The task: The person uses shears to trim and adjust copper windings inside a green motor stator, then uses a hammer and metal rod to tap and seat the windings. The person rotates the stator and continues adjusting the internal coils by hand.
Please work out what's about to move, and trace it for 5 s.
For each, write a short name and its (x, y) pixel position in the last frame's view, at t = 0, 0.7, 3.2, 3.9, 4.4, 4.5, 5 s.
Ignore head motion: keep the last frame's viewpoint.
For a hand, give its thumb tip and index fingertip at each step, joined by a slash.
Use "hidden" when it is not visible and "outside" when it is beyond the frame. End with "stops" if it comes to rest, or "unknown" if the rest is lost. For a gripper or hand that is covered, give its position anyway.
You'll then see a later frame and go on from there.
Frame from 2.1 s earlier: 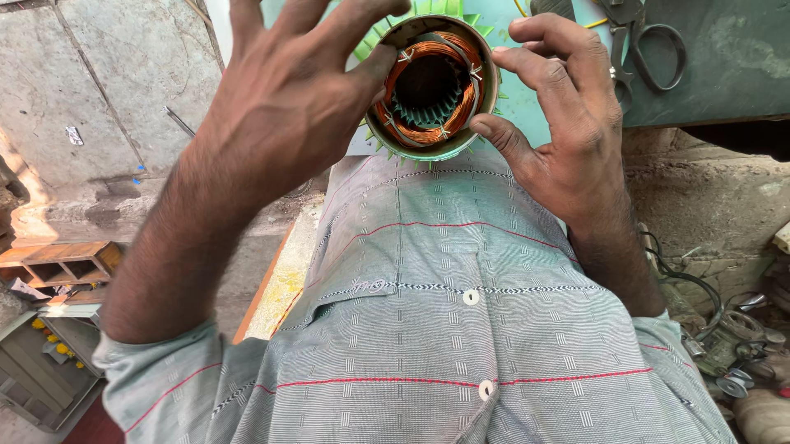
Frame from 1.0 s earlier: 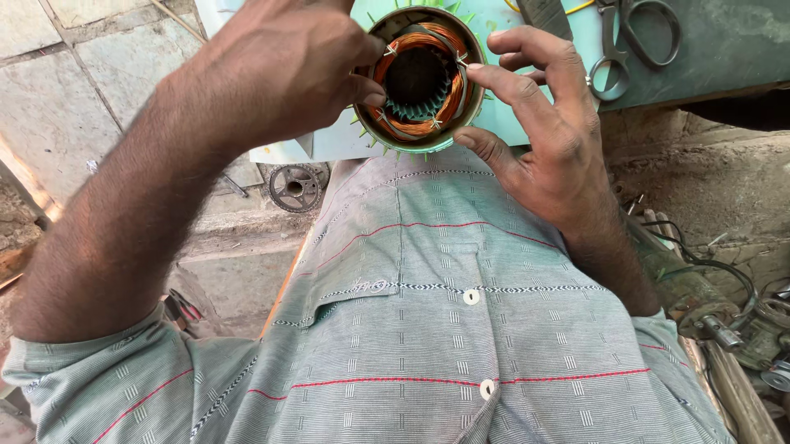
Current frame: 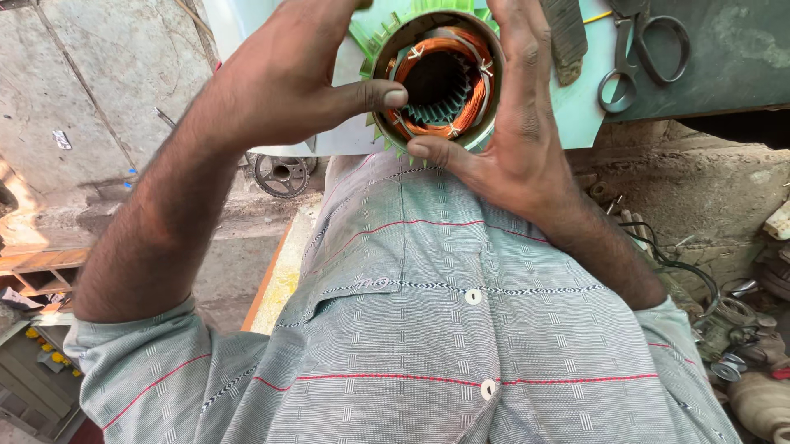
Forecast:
green motor stator with copper windings: (432, 79) (431, 81) (392, 77) (397, 63) (393, 61) (397, 62) (366, 34)
left hand: (392, 105)/outside (400, 109)/outside (303, 37)/outside (357, 68)/(371, 31) (368, 70)/(385, 34) (374, 75)/(395, 40) (387, 49)/(407, 18)
right hand: (418, 155)/(507, 7) (420, 183)/(474, 34) (618, 105)/(609, 37) (412, 127)/(417, 97) (395, 139)/(407, 111) (394, 138)/(401, 108) (406, 128)/(426, 110)

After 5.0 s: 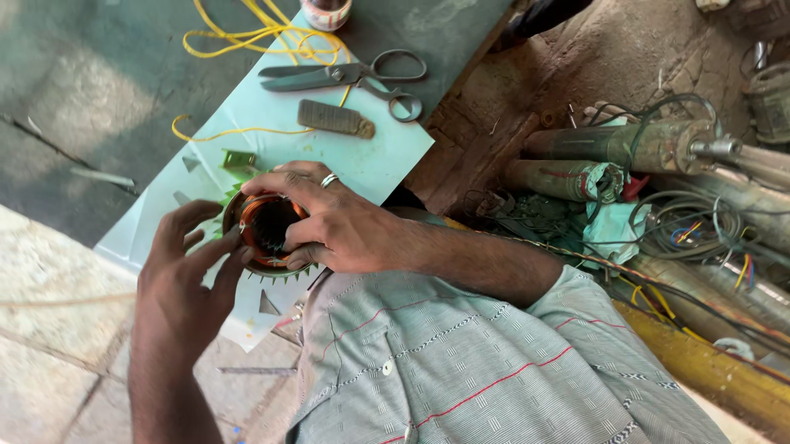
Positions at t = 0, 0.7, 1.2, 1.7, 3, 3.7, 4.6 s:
green motor stator with copper windings: (265, 224) (235, 173) stops
left hand: (248, 250)/(242, 229) (426, 192)/(430, 164) outside outside outside outside outside
right hand: (297, 273)/(296, 255) (534, 58)/(531, 19) outside outside outside outside outside

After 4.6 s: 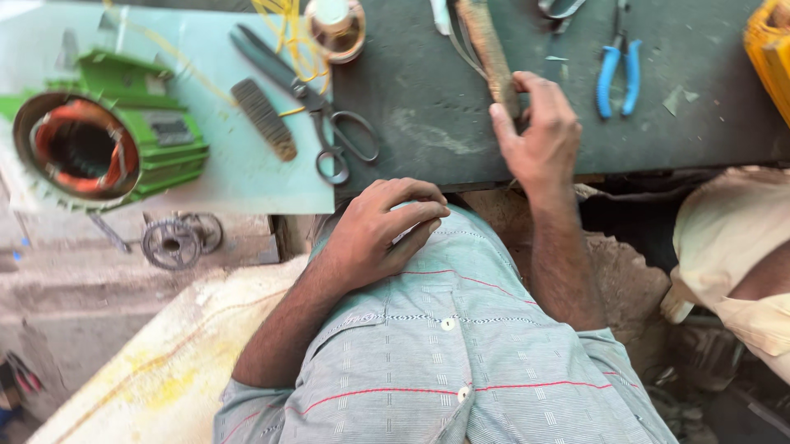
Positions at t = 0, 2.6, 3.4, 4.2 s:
wooden stick with black taped tip: (489, 55) (411, 215) (175, 155) (146, 122)
thick metal rod: hidden (685, 17) (531, 137) (522, 130)
left hand: (433, 228)/(443, 212) (445, 248)/(434, 197) (252, 145)/(237, 106) (257, 114)/(240, 74)
right hand: (494, 108)/(516, 74) outside (540, 144)/(547, 108) (515, 132)/(535, 101)

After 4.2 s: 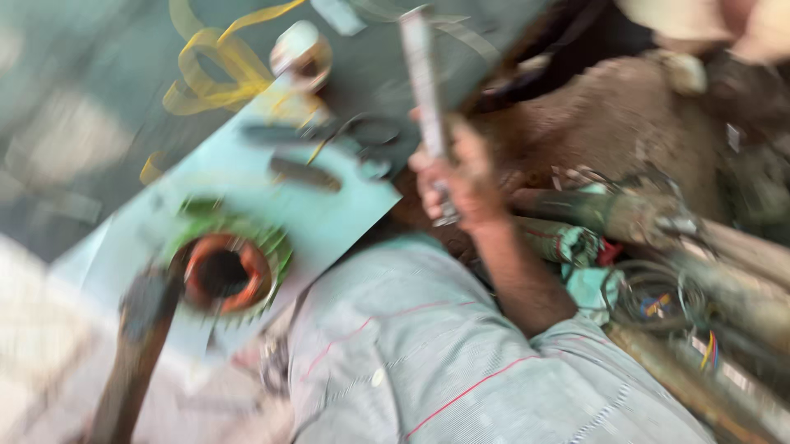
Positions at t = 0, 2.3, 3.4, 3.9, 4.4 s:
wooden stick with black taped tip: (131, 364) (199, 382) (195, 373) (211, 374) (193, 399)
thick metal rod: (430, 113) (381, 92) (296, 252) (345, 131) (296, 186)
left hand: (209, 307)/(171, 292) (229, 379)/(183, 369) (219, 416)/(205, 407) (230, 423)/(221, 409) outside
right hand: (419, 152)/(417, 110) (377, 113)/(388, 110) (362, 275)/(290, 234) (375, 235)/(361, 189) (362, 221)/(290, 166)

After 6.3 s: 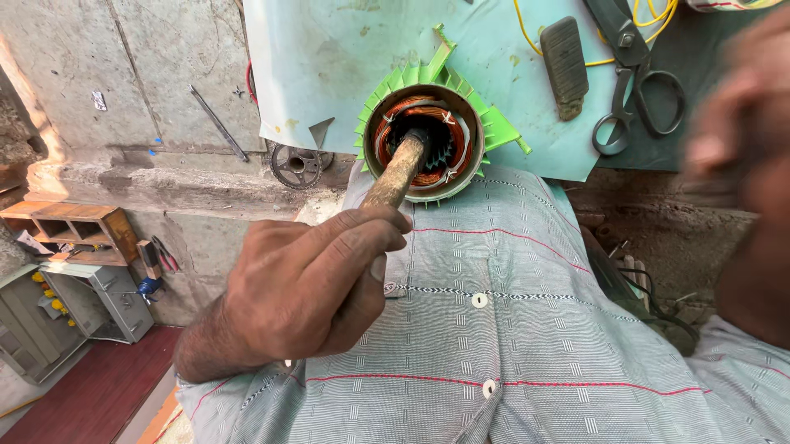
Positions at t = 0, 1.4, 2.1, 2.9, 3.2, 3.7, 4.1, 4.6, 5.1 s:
green motor stator with copper windings: (422, 133) (422, 133) (422, 133) (422, 133) (422, 133) (422, 133) (411, 111) (402, 100) (441, 119)
wooden stick with black taped tip: (388, 197) (390, 237) (390, 254) (390, 240) (401, 250) (334, 243) (318, 161) (298, 164) (310, 221)
thick metal rod: hidden (681, 53) (575, 71) (659, 61) (495, 209) (491, 0) outside (493, 114) (678, 78)
left hand: (360, 251)/(379, 230) (385, 293)/(379, 261) (397, 308)/(383, 300) (397, 304)/(391, 285) (412, 325)/(404, 307) (365, 248)/(346, 238) (365, 157)/(333, 116) (333, 162)/(311, 113) outside/(298, 312)
right hand: (568, 204)/(569, 129) (666, 134)/(669, 85) (623, 180)/(616, 65) (624, 138)/(636, 84) (537, 267)/(489, 173) (459, 56)/outside (465, 49)/(459, 0) (487, 177)/(506, 135) (592, 135)/(660, 104)

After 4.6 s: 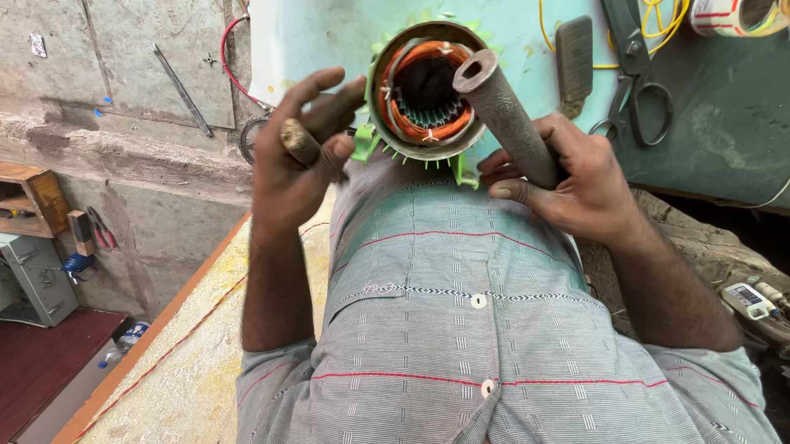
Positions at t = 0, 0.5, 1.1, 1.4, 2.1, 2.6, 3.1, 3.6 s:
green motor stator with copper windings: (430, 91) (460, 118) (460, 118) (460, 118) (460, 118) (464, 77) (542, 112) (542, 112)
wooden stick with black taped tip: (302, 144) (380, 196) (428, 219) (437, 201) (362, 207) (326, 34) (425, 185) (460, 192)
thick metal rod: (509, 121) (691, 110) (472, 212) (696, 184) (645, 85) (552, 90) (636, 130) hidden
left hand: (342, 147)/(323, 92) outside/(350, 300) (439, 333)/(412, 260) (437, 325)/(415, 247) (411, 222)/(392, 111) (377, 64)/(383, 3) (435, 339)/(399, 273) (482, 257)/(461, 241)
right hand: (493, 184)/(518, 144) (603, 154)/(670, 133) (501, 267)/(505, 241) (640, 237)/(663, 190) (579, 116)/(609, 51) (532, 158)/(551, 117) (593, 179)/(628, 154) (566, 215)/(602, 181)

